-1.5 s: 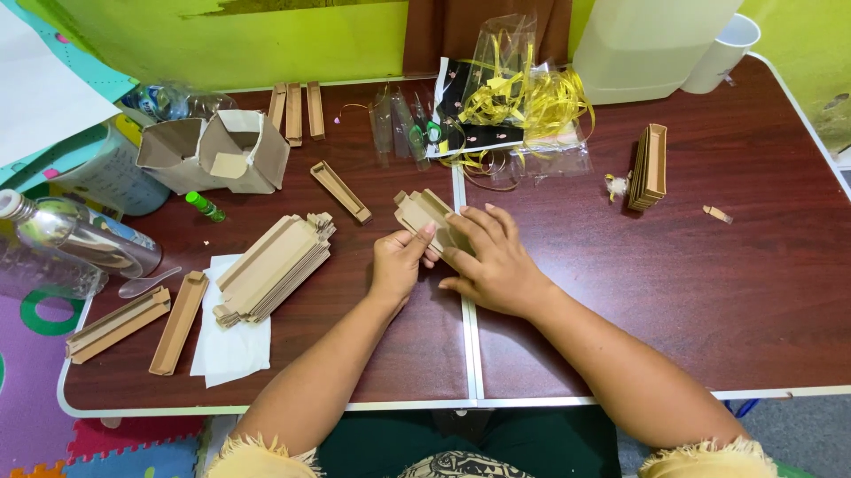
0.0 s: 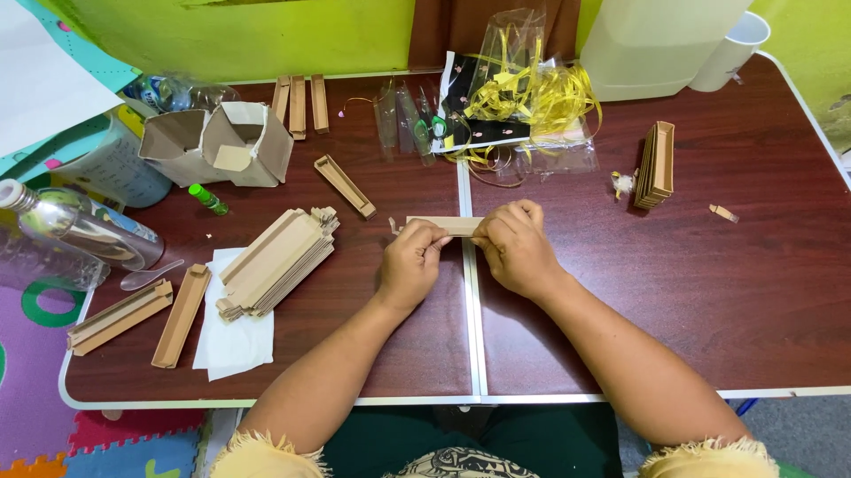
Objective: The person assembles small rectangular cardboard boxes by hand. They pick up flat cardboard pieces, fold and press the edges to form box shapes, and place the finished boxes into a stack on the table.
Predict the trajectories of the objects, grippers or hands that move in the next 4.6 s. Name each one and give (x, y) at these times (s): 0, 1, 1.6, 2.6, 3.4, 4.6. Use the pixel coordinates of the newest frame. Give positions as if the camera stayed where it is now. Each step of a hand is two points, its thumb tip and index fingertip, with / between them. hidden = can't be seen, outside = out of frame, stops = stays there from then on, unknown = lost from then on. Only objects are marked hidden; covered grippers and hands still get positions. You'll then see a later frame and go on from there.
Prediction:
brown cardboard piece (narrow box): (445, 227) (455, 216) (463, 229) (461, 251) (464, 258) (430, 240)
left hand: (447, 235)/(447, 238) (429, 221)/(431, 223) (440, 232)/(438, 233) (448, 240)/(446, 237) (451, 234)/(448, 228) (403, 206)/(397, 203)
right hand: (475, 234)/(479, 238) (485, 226)/(496, 229) (531, 191)/(519, 181) (463, 259)/(458, 222) (467, 251)/(467, 248) (476, 247)/(477, 246)

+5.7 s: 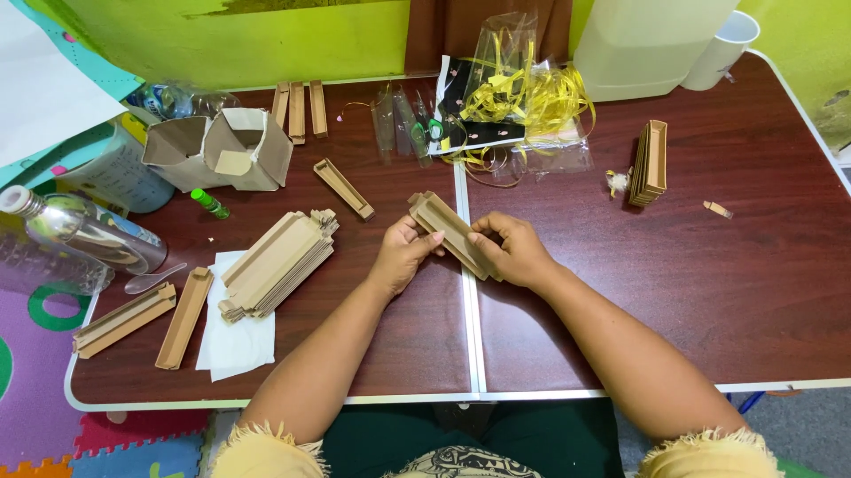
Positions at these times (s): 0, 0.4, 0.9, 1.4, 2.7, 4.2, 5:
left hand: (444, 235)/(438, 217) (449, 232)/(446, 221) (454, 232)/(450, 227) (456, 233)/(448, 231) (427, 221)/(427, 222) stops
right hand: (475, 238)/(473, 231) (466, 249)/(470, 239) (467, 240)/(472, 237) (470, 246)/(472, 235) (462, 251)/(465, 242) (465, 254)/(461, 245) (461, 269)/(457, 243)

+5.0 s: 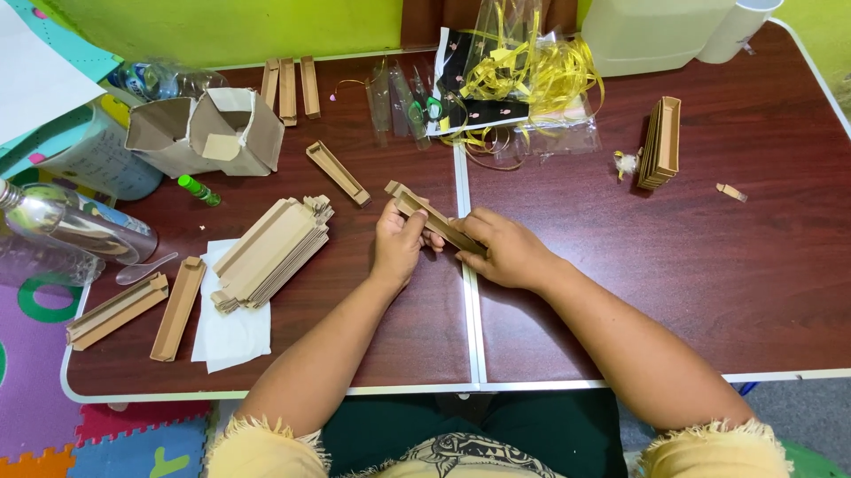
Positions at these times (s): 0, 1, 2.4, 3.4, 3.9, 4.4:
brown cardboard piece (narrow box): (437, 222) (437, 222) (434, 222) (432, 219) (434, 207) (412, 193)
left hand: (423, 210)/(422, 200) (423, 211)/(423, 200) (407, 209)/(410, 194) (412, 207)/(411, 195) (436, 210)/(442, 193) (395, 187)/(404, 178)
right hand: (460, 257)/(455, 230) (473, 246)/(455, 230) (471, 246)/(452, 227) (460, 251)/(456, 235) (463, 236)/(453, 219) (468, 232)/(469, 206)

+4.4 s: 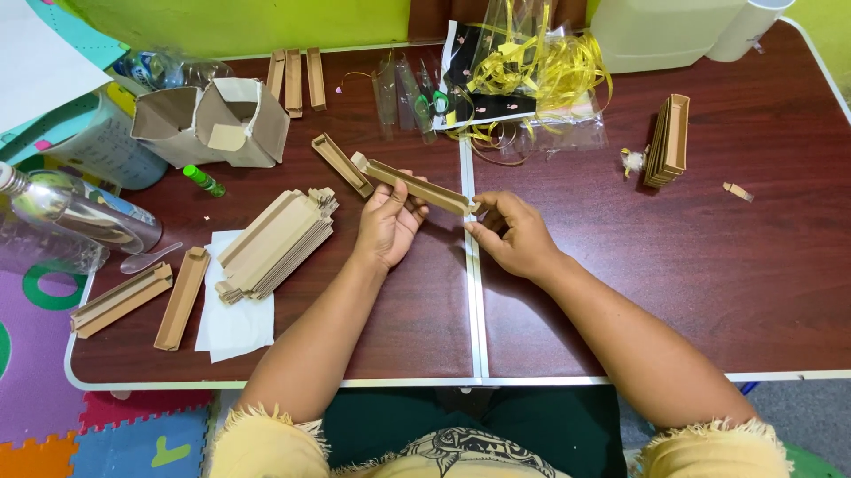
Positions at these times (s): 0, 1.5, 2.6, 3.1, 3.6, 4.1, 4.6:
brown cardboard piece (narrow box): (418, 187) (427, 193) (431, 195) (432, 199) (462, 243) (465, 249) (465, 253)
left hand: (401, 180)/(410, 171) (419, 188)/(422, 177) (426, 190)/(435, 185) (427, 191)/(439, 188) (466, 239)/(475, 226) (469, 241)/(481, 236) (468, 241)/(484, 236)
right hand: (473, 227)/(475, 201) (483, 217)/(483, 210) (467, 224)/(473, 214) (461, 238)/(465, 238) (482, 216)/(476, 189) (484, 213)/(484, 196) (483, 215)/(476, 191)

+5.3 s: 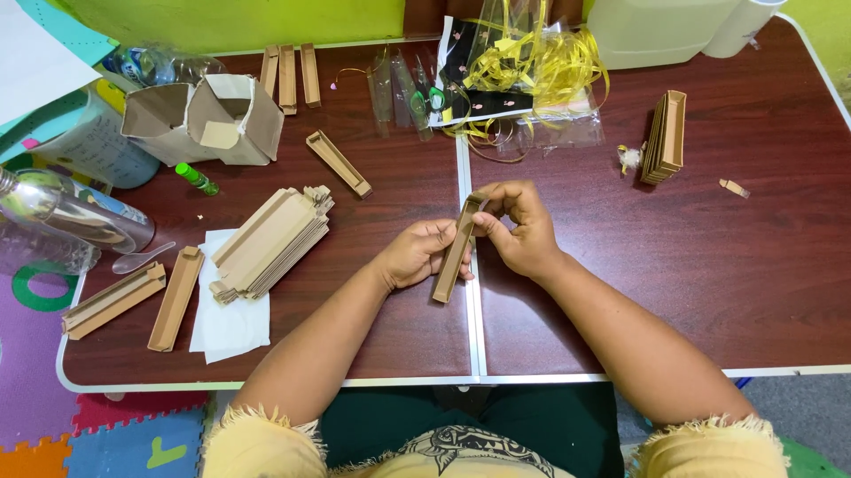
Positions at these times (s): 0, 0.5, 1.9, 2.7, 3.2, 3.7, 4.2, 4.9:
brown cardboard piece (narrow box): (456, 250) (451, 247) (453, 248) (432, 242) (455, 195) (452, 201) (452, 204) (692, 88)
left hand: (460, 225)/(472, 239) (454, 222)/(471, 226) (464, 228)/(477, 226) (441, 211)/(457, 211) (405, 185)/(422, 178) (413, 204)/(422, 186) (410, 204)/(419, 188) (428, 199)/(427, 183)
right hand: (478, 214)/(489, 195) (469, 217)/(470, 206) (489, 212)/(484, 193) (471, 225)/(461, 204) (494, 201)/(493, 186) (491, 211)/(485, 191) (490, 215)/(486, 197) (673, 133)/(698, 129)

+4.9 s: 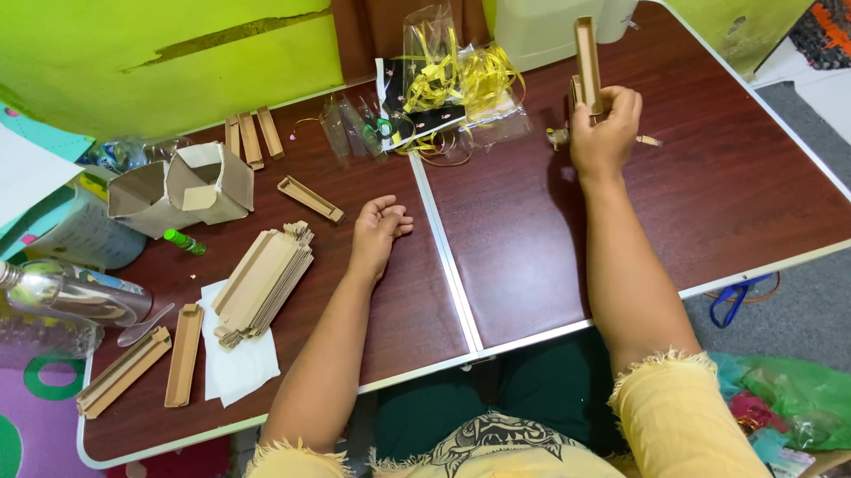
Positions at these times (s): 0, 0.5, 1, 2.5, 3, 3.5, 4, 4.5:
brown cardboard piece (narrow box): (588, 66) (585, 95) (579, 97) (590, 96) (589, 92) stops
left hand: (399, 210)/(395, 198) (403, 215)/(397, 199) (405, 219)/(400, 203) (418, 222)/(414, 209) stops
right hand: (585, 105)/(602, 97) (578, 116)/(592, 124) (571, 118)/(585, 129) (599, 140)/(592, 119) (599, 136)/(593, 122) (599, 134)/(592, 122) (599, 134)/(592, 125) (584, 126)/(591, 93)

